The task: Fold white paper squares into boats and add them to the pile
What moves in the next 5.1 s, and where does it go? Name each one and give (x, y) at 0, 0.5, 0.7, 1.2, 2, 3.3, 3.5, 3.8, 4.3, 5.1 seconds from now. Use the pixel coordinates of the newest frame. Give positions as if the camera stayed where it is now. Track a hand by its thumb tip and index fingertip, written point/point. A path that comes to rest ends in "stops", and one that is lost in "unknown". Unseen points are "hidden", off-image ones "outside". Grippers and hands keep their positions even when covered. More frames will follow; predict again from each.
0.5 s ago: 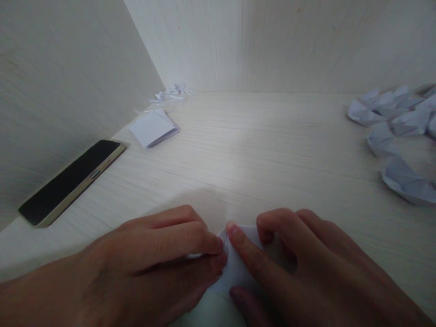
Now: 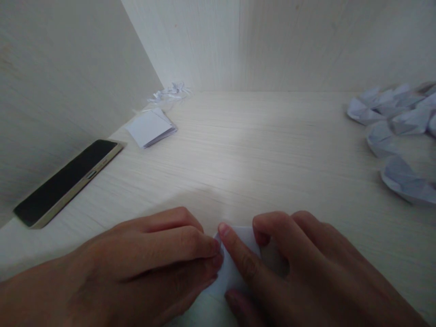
partly folded white paper: (232, 258) (232, 263) (224, 269) (221, 286) (231, 273) (223, 281) (222, 280) (214, 283) (227, 276) (240, 300)
left hand: (164, 297)/(192, 256) (204, 310)/(232, 282) outside/(237, 282) unknown
right hand: (236, 271)/(227, 236) (242, 266)/(240, 256) (239, 274)/(236, 254) (230, 290)/(216, 230) (240, 236)/(228, 205) (241, 281)/(224, 276) (241, 282)/(218, 274) (243, 282)/(213, 277) (246, 270)/(209, 253) outside/(244, 286)

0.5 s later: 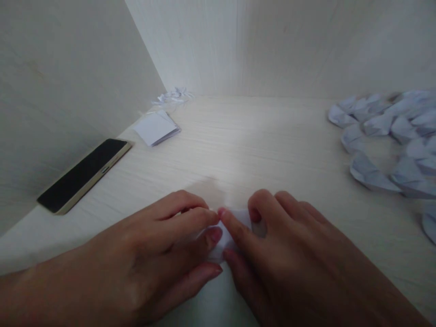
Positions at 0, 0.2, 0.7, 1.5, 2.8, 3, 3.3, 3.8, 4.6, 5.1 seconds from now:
partly folded white paper: (229, 234) (223, 239) (220, 247) (228, 240) (221, 245) (221, 244) (215, 246) (225, 241) (235, 257) (227, 270)
left hand: (208, 263)/(229, 245) outside/(232, 246) outside/(221, 247) (215, 319)/(232, 251) (211, 304)/(233, 239) (211, 303)/(235, 240) (224, 326)/(240, 243) outside/(235, 239) (228, 312)/(236, 238) (214, 280)/(232, 228)
right hand: (237, 238)/(236, 231) (235, 242)/(232, 231) (227, 251)/(216, 210) (236, 215)/(225, 192) (236, 244)/(222, 245) (236, 244)/(218, 243) (237, 243)/(214, 245) (240, 238)/(211, 226) (269, 311)/(238, 249) outside/(236, 256)

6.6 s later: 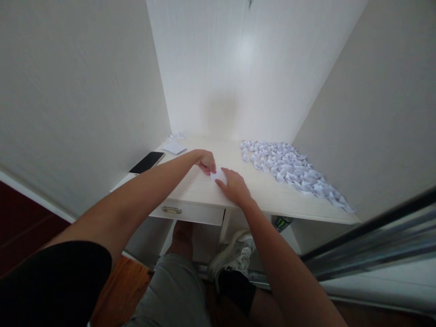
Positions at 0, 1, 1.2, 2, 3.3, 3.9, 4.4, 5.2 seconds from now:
partly folded white paper: (218, 176) (226, 174) (226, 175) (225, 177) (231, 178) (232, 179) (228, 175) (230, 174)
left hand: (219, 149)/(218, 150) (230, 175)/(225, 171) (230, 175)/(225, 173) (229, 182)/(229, 175) (226, 170)/(226, 175) (231, 178)/(228, 181) (228, 174)/(223, 177) (227, 172)/(223, 175)
right hand: (219, 178)/(223, 168) (230, 174)/(227, 170) (229, 175)/(226, 173) (230, 176)/(226, 175) (231, 176)/(230, 172) (230, 177)/(230, 172) (232, 173)/(231, 174) (243, 166)/(240, 171)

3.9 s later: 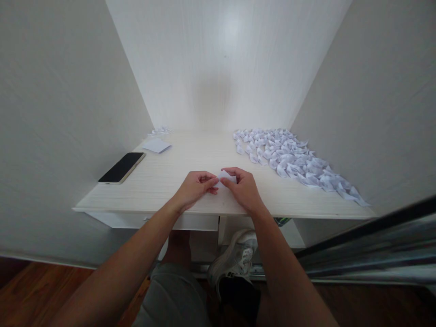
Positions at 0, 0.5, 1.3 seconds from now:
right hand: (222, 177)/(221, 170) (224, 172)/(223, 172) (236, 163)/(233, 169)

